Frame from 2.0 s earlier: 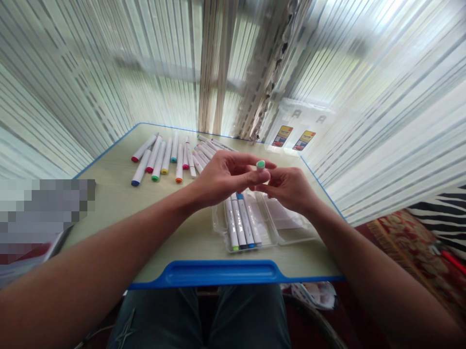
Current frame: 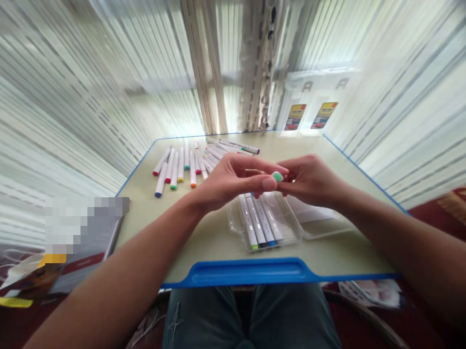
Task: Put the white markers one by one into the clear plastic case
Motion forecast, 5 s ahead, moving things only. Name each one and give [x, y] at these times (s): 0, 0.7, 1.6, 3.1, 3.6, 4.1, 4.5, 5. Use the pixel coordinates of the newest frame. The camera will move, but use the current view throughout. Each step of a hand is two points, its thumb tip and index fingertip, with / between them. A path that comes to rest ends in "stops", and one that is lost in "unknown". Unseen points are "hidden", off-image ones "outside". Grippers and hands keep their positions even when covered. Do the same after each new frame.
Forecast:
white marker with mint green ends: [277, 177] [266, 171] [269, 150] [258, 175] [258, 174] [260, 174] [267, 163] [262, 171]
left hand: [281, 184]/[288, 177] [266, 154]/[272, 167] [253, 155]/[247, 157] [251, 172]/[256, 168] [250, 171]/[255, 167] [253, 173]/[257, 170] stops
right hand: [262, 190]/[265, 188] [264, 186]/[264, 186] [282, 148]/[281, 147] [260, 186]/[255, 175] [260, 184]/[256, 172] [263, 181]/[258, 170] [270, 167]/[268, 161] [265, 177]/[258, 169]

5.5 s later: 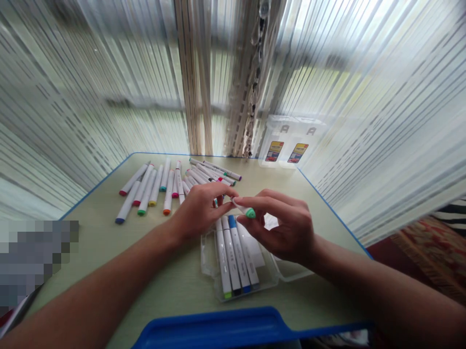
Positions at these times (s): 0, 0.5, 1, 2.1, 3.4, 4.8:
white marker with mint green ends: [241, 207] [244, 180] [231, 187] [245, 207] [257, 258] [256, 259]
left hand: [233, 203]/[238, 202] [229, 182]/[228, 179] [220, 170]/[227, 170] [226, 174]/[227, 171] [263, 311]/[256, 273] [249, 298]/[250, 259]
right hand: [242, 219]/[235, 207] [257, 180]/[256, 182] [240, 202]/[238, 197] [240, 204]/[240, 173] [242, 227]/[244, 220] [246, 227]/[245, 221]

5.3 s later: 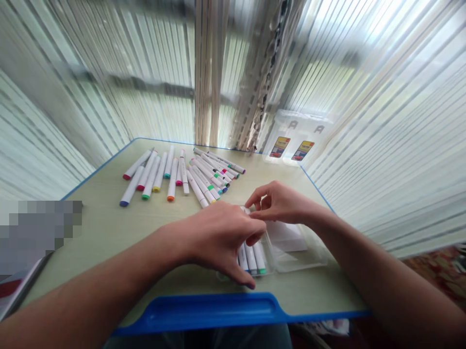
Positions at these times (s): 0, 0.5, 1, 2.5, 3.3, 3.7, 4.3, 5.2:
white marker with dark reddish ends: hidden hidden hidden [227, 173] [247, 180] [250, 183] [248, 175] [259, 178]
left hand: [249, 286]/[245, 247] [219, 182]/[221, 182] [216, 184]/[220, 182] [234, 177]/[237, 176] [243, 185]/[241, 182] [243, 186]/[248, 181] [234, 175]/[243, 174] [250, 191]/[256, 175]
right hand: [248, 219]/[247, 213] [249, 194]/[250, 202] [247, 195]/[248, 201] [247, 189]/[246, 179] [253, 183]/[253, 181] [249, 189]/[247, 183] [266, 171]/[259, 175] [275, 167]/[271, 170]

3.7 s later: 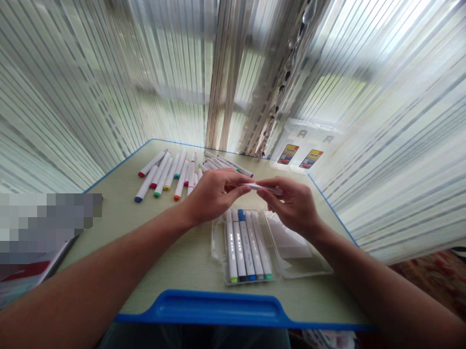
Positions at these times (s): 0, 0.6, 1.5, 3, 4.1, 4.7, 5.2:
white marker with dark reddish ends: [258, 187] [257, 180] [268, 182] [259, 182] [257, 190] [255, 173] [263, 171]
left hand: [252, 190]/[256, 185] [244, 179]/[252, 179] [260, 194]/[266, 180] [255, 184]/[245, 184] [256, 196]/[249, 193] [235, 167]/[241, 170] [247, 169]/[258, 164]
right hand: [258, 193]/[255, 187] [275, 176]/[268, 180] [283, 173]/[279, 176] [268, 180]/[267, 185] [255, 195]/[259, 194] [277, 174]/[267, 170] [282, 170]/[275, 170]

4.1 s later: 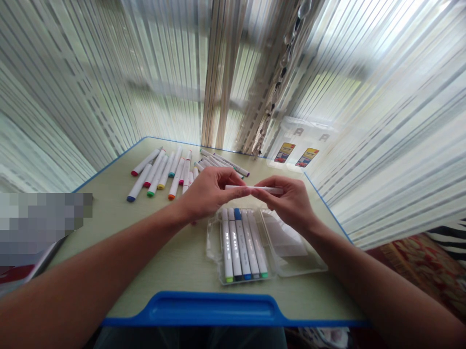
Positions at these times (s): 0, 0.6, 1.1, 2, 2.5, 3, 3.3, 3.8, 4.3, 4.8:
white marker with dark reddish ends: [253, 189] [251, 171] [259, 169] [253, 178] [251, 184] [251, 192] [252, 189] [249, 180] [247, 172] [252, 169]
left hand: [252, 195]/[245, 192] [231, 165]/[237, 168] [242, 167]/[254, 162] [245, 178]/[243, 178] [249, 186]/[243, 187] [254, 195]/[248, 195] [252, 190]/[251, 192] [236, 169]/[241, 180] [225, 161]/[233, 168] [231, 164]/[238, 165]
right hand: [251, 194]/[255, 193] [273, 173]/[263, 168] [278, 168]/[272, 169] [268, 174]/[264, 177] [255, 187]/[255, 183] [247, 197]/[255, 197] [248, 195]/[256, 196] [260, 181]/[255, 181] [271, 174]/[260, 172] [277, 168]/[267, 170]

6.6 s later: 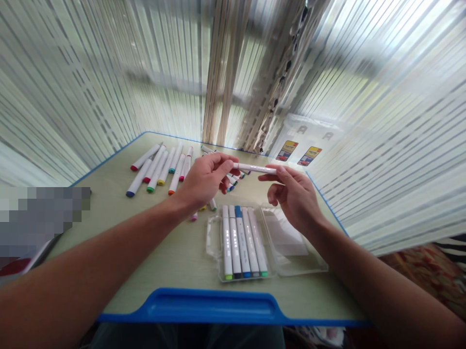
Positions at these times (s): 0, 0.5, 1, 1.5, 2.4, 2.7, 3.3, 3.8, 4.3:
white marker with dark reddish ends: [253, 168] [256, 171] [251, 182] [251, 185] [257, 171] [255, 174] [252, 188] [250, 171] [255, 170]
left hand: [236, 164]/[241, 165] [240, 167]/[242, 168] [252, 183]/[248, 186] [256, 188]/[252, 188] [240, 169]/[246, 168] [245, 172]/[246, 172] [257, 190]/[251, 190] [243, 169]/[245, 170] [238, 166]/[247, 167]
right hand: [275, 166]/[267, 170] [278, 164]/[267, 172] [258, 182]/[259, 185] [255, 189]/[257, 187] [275, 166]/[270, 172] [272, 168]/[267, 176] [251, 193]/[258, 191] [273, 169]/[266, 170] [277, 167]/[269, 169]

